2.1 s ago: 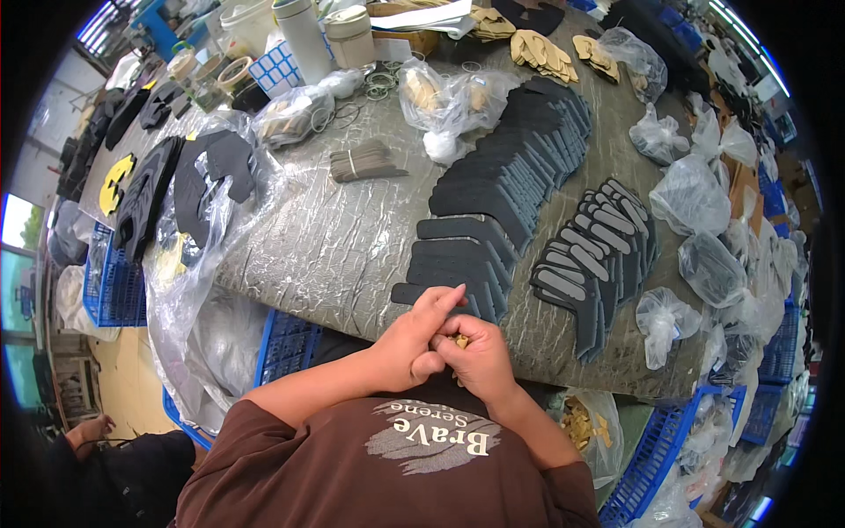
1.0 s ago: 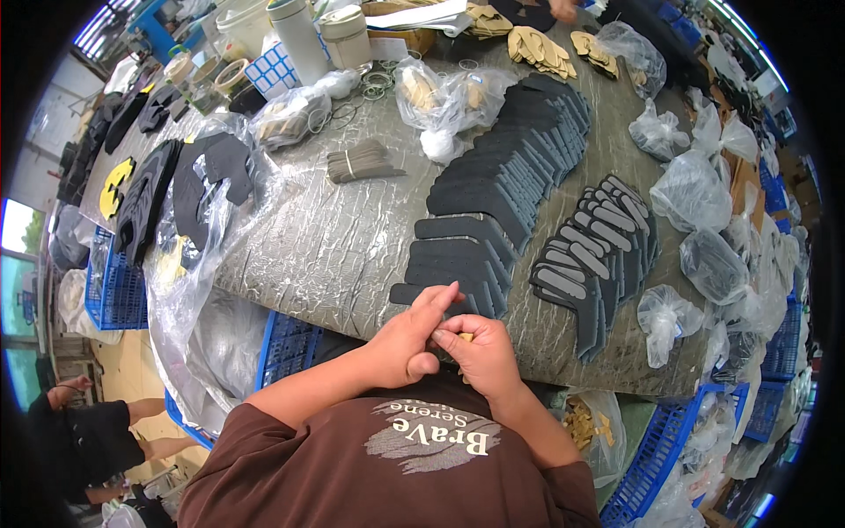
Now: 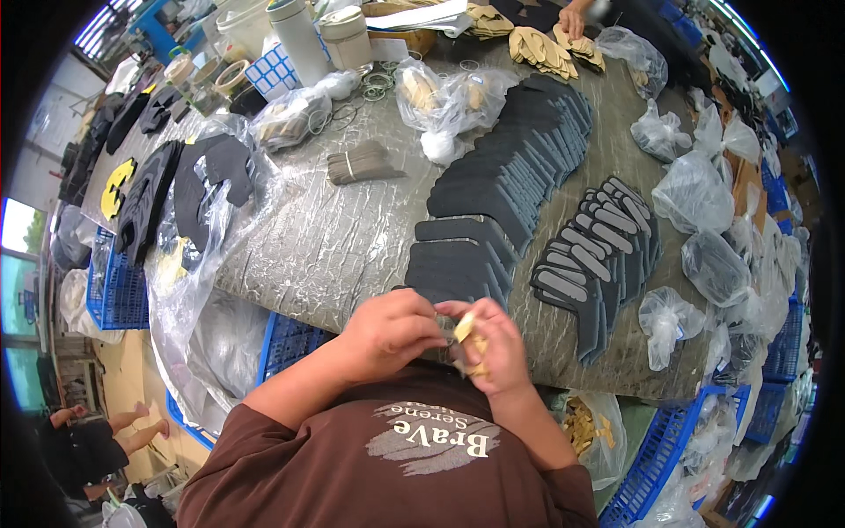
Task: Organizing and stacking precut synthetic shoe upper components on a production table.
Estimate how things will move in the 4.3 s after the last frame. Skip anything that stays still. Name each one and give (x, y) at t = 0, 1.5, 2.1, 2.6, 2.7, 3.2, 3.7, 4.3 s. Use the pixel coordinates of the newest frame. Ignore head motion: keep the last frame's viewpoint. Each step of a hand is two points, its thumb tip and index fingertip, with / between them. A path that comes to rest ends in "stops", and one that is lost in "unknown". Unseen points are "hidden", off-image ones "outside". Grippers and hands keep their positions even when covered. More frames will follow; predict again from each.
dark L-shaped shoe panel: hidden (461, 323) (590, 311) stops
gray adhesive strip: (449, 337) (440, 308) (567, 294) stops
gray adhesive strip: hidden hidden hidden hidden hidden (461, 358) (435, 289) (433, 289)
wad of tan backing papers: (471, 343) (491, 327) (482, 336) (473, 345) (470, 345) (474, 371) hidden hidden
left hand: (433, 341)/(435, 328) (406, 299)/(405, 292) (481, 387)/(491, 293) (468, 400)/(483, 287) (467, 396)/(484, 288) (453, 335)/(467, 306) (404, 284)/(400, 287) (410, 285)/(403, 284)
right hand: (473, 319)/(469, 320) (474, 321)/(483, 303) (456, 340)/(452, 334) (443, 341)/(441, 338) (443, 339)/(440, 341) (470, 329)/(463, 331) (467, 321)/(469, 310) (466, 328)/(464, 318)

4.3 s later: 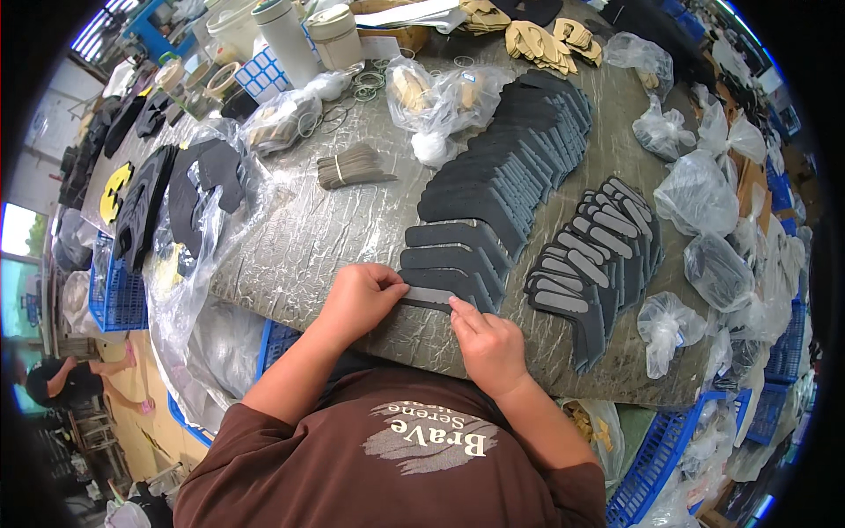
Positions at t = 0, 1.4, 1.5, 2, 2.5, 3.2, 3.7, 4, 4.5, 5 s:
dark L-shaped shoe panel: (458, 305) (585, 324) (585, 324) (585, 324) (585, 324) (585, 324) (585, 324) (585, 324) (585, 324) hidden
dark L-shaped shoe panel: (461, 280) (461, 280) (461, 280) (461, 280) (476, 308) (456, 329) (454, 333) (440, 328) (487, 343) (611, 274)
gray adhesive strip: (426, 296) (559, 306) (559, 306) (559, 306) (559, 306) (559, 306) (559, 306) (559, 306) (559, 306) hidden
gray adhesive strip: hidden hidden hidden hidden (462, 307) (424, 312) (425, 315) (424, 316) (452, 331) (578, 260)
wad of tan backing papers: hidden (474, 353) (472, 354) (464, 345) (512, 357) hidden hidden hidden hidden hidden
left hand: (404, 291)/(397, 289) (442, 350)/(483, 289) (422, 314)/(474, 284) (441, 373)/(479, 295) (447, 298)/(447, 292) (395, 300)/(393, 300) (397, 307)/(393, 308) (396, 308)/(393, 307) (416, 321)/(415, 317) (425, 335)/(461, 348)
right hand: (461, 334)/(458, 324) (445, 338)/(440, 343) (449, 334)/(444, 337) (434, 343)/(433, 348) (526, 325)/(527, 326) (601, 432)/(600, 434) (460, 370)/(460, 349) (446, 360)/(443, 337) (481, 343)/(491, 325) (594, 276)/(601, 268)

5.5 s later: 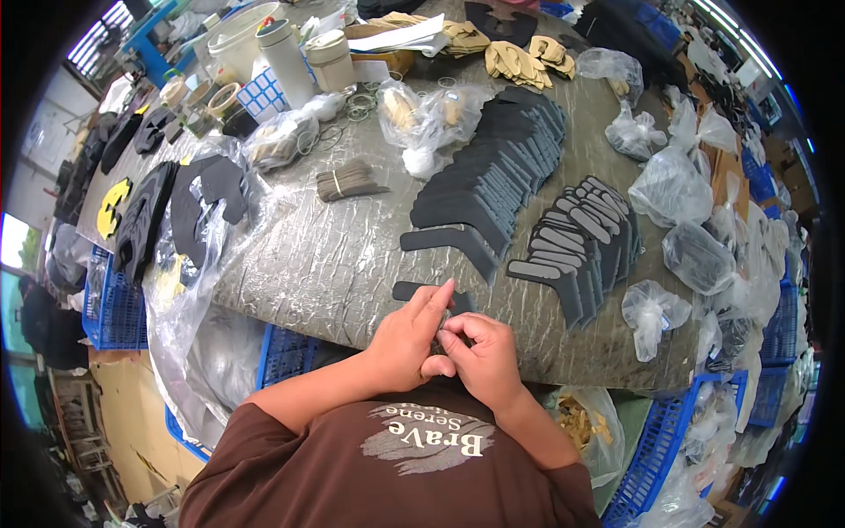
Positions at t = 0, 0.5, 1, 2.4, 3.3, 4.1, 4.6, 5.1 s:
dark L-shaped shoe panel: (457, 300) (457, 300) (457, 300) (454, 303) (602, 293) stops
dark L-shaped shoe panel: (461, 239) (461, 239) (461, 239) (461, 239) (437, 271) hidden hidden (378, 312)
gray adhesive strip: hidden hidden (454, 361) (429, 293) (575, 284) stops
fanned batch of dark shoe panels: hidden hidden (466, 205) (466, 205) (452, 233) (445, 262) stops
left hand: (457, 377)/(447, 279) (441, 377)/(453, 290) (430, 334)/(435, 318) (400, 294)/(393, 294) (382, 300)/(396, 299) (423, 379)/(422, 258) (365, 318)/(436, 268) (411, 379)/(424, 264)
right hand: (441, 336)/(442, 330) (436, 340)/(435, 340) (448, 334)/(448, 338) (458, 331)/(456, 318) (437, 268)/(455, 223) (421, 329)/(420, 324) (423, 326)/(421, 327) (418, 327)/(414, 328)

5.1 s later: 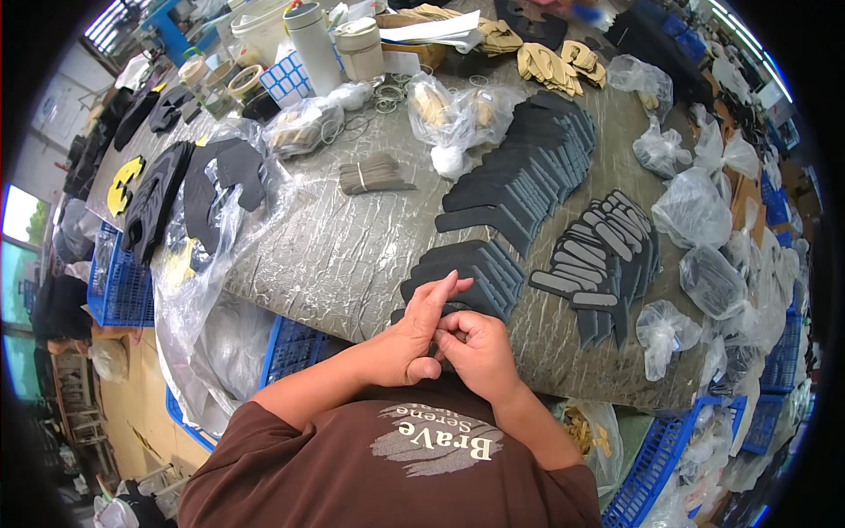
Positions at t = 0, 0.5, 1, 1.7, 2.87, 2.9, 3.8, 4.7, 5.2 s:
dark L-shaped shoe panel: (399, 315) (399, 315) (427, 316) (459, 316) (463, 323) (468, 323) (595, 322) stops
gray adhesive strip: hidden hidden (435, 354) (425, 314) (426, 322) (430, 321) (575, 303) stops
wad of tan backing papers: hidden (459, 336) hidden hidden (478, 338) (484, 338) hidden hidden hidden
fanned batch of dark shoe panels: (503, 187) (503, 187) (503, 187) (503, 187) (503, 187) (503, 187) (519, 221) (489, 228) (489, 228)
left hand: (429, 387)/(449, 269) (414, 377)/(452, 273) (444, 347)/(461, 319) (393, 312)/(392, 312) (387, 328)/(388, 318) (389, 325)/(390, 312) (527, 233)/(527, 197) (389, 202)/(386, 166) (395, 197)/(395, 163)
right hand: (436, 331)/(432, 332) (434, 333)/(431, 333) (451, 329)/(446, 329) (456, 339)/(455, 333) (459, 334)/(466, 314) (465, 335)/(473, 313) (618, 474)/(621, 476) (406, 198)/(406, 183) (423, 200)/(430, 191)

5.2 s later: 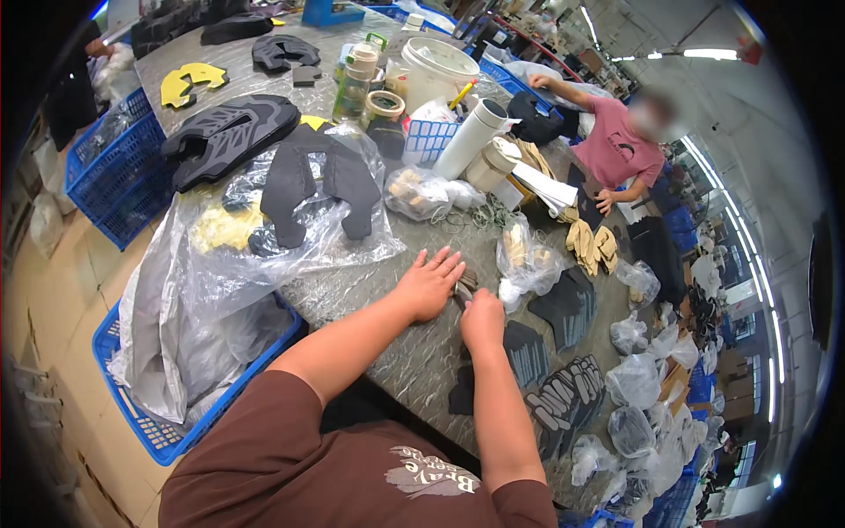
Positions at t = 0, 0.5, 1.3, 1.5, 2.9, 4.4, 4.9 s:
dark L-shaped shoe panel: (500, 402) (500, 402) (500, 402) (500, 402) hidden (476, 420) (492, 425)
gray adhesive strip: hidden hidden hidden hidden (483, 428) (468, 409) (483, 414)
small stack of gray strips: (463, 294) (416, 310) (408, 319) (438, 346) hidden hidden hidden
left hand: (448, 293)/(460, 266) (403, 271)/(410, 258) (406, 301)/(411, 290) (421, 310)/(429, 298) (474, 394)/(477, 388) (441, 400)/(436, 398) (455, 399)/(458, 398)
right hand: (467, 306)/(475, 302) (423, 331)/(431, 314) (401, 334)/(414, 306) (437, 361)/(464, 330) (484, 413)/(484, 409) (469, 430)/(474, 427) (491, 427)/(499, 421)

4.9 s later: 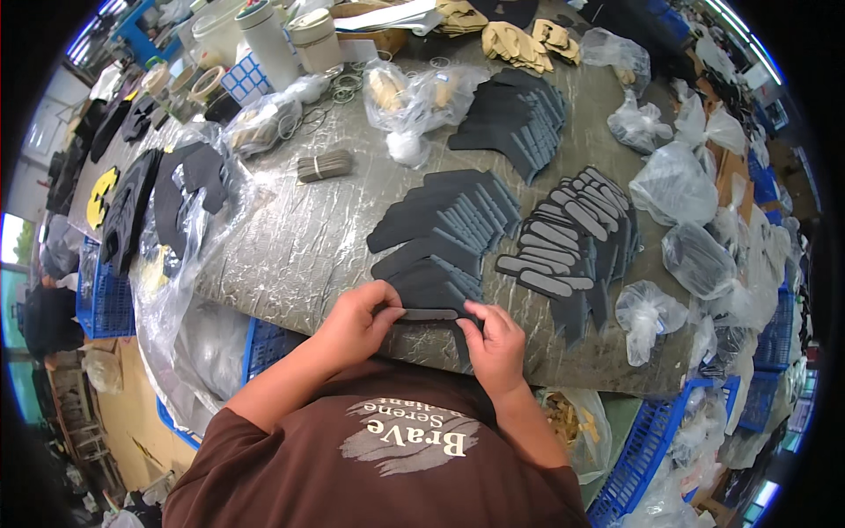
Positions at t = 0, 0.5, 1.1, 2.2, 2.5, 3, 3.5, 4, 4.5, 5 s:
dark L-shaped shoe panel: (459, 321) (564, 310) (564, 310) (564, 310) (564, 310) (564, 310) hidden hidden hidden hidden
dark L-shaped shoe panel: (442, 294) (442, 294) (442, 294) (439, 314) (436, 314) (438, 312) (560, 310) stops
gray adhesive strip: (429, 314) (539, 291) (539, 291) (539, 291) (539, 291) (539, 291) (539, 291) hidden hidden hidden
gray adhesive strip: hidden hidden hidden (402, 310) (405, 310) (407, 308) (535, 298) (539, 288) stops
left hand: (394, 307)/(395, 303) (460, 362)/(467, 300) (449, 375)/(460, 308) (378, 312)/(375, 314) (380, 311)/(376, 312) (375, 307)/(373, 305) (424, 341)/(425, 297) (445, 382)/(452, 304) (429, 343)/(439, 292) (429, 377)/(444, 302)
right hand: (470, 321)/(476, 310) (442, 346)/(445, 333) (420, 350)/(420, 344) (445, 345)/(441, 327) (444, 346)/(440, 333) (443, 345)/(442, 331) (542, 322)/(552, 305) (420, 350)/(418, 346) (419, 338)/(417, 338) (417, 345)/(414, 345)

